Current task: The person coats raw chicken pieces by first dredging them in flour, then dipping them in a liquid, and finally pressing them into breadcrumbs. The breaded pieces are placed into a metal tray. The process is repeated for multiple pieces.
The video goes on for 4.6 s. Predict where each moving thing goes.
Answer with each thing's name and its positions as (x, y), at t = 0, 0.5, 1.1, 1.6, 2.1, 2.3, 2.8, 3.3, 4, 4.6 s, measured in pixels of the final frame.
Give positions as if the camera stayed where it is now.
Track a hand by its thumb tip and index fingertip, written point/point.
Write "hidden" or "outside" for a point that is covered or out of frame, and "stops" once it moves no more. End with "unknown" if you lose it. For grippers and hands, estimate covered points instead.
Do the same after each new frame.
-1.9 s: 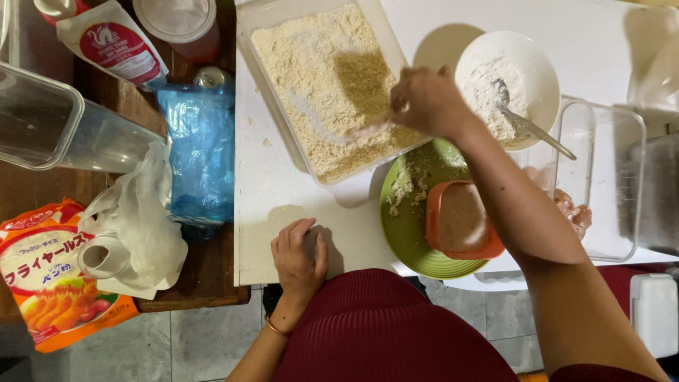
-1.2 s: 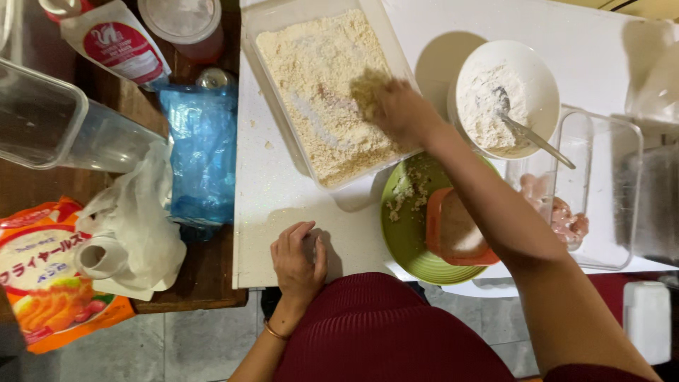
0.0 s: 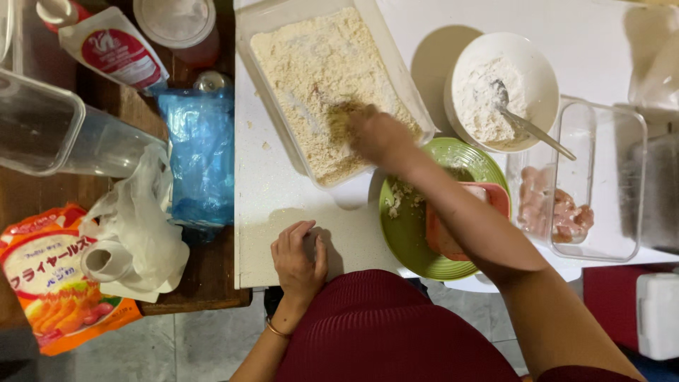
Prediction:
coated chicken strip: (317, 92) hidden hidden hidden hidden hidden hidden (348, 89) (345, 96) (351, 91)
right hand: (355, 137)/(357, 130) (331, 68)/(323, 77) (367, 89)/(348, 93) (338, 97)/(343, 108) (373, 98)/(358, 104) (343, 137)/(348, 139) (331, 112)/(324, 81) (351, 55)/(332, 70) (347, 52)/(341, 72) (364, 46)/(358, 62)

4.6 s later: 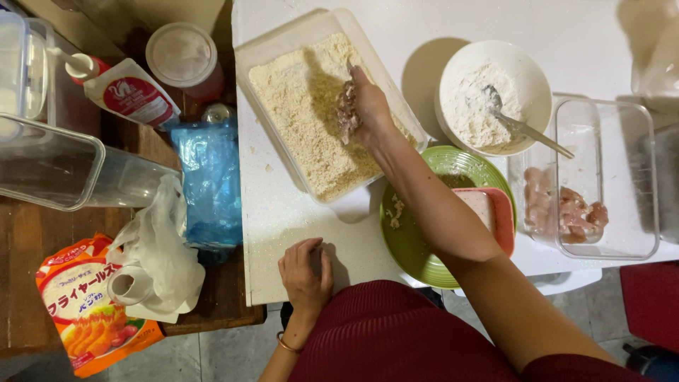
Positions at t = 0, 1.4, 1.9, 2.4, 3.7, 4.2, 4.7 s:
coated chicken strip: (347, 110) (448, 112) outside outside stops
left hand: (324, 250)/(317, 239) (311, 238)/(303, 235) unknown
right hand: (354, 68)/(352, 82) (458, 101)/(441, 78) outside outside (302, 116)/(316, 80) (312, 106)/(321, 86) (305, 101)/(305, 79)

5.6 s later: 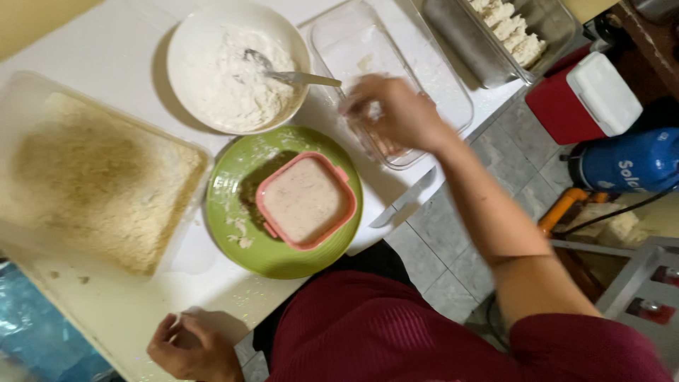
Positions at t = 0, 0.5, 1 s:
left hand: (184, 319)/(174, 322) (178, 321)/(166, 327) (177, 334)/(161, 336)
right hand: (362, 123)/(345, 114) (389, 108)/(383, 103) (403, 101)/(390, 101)

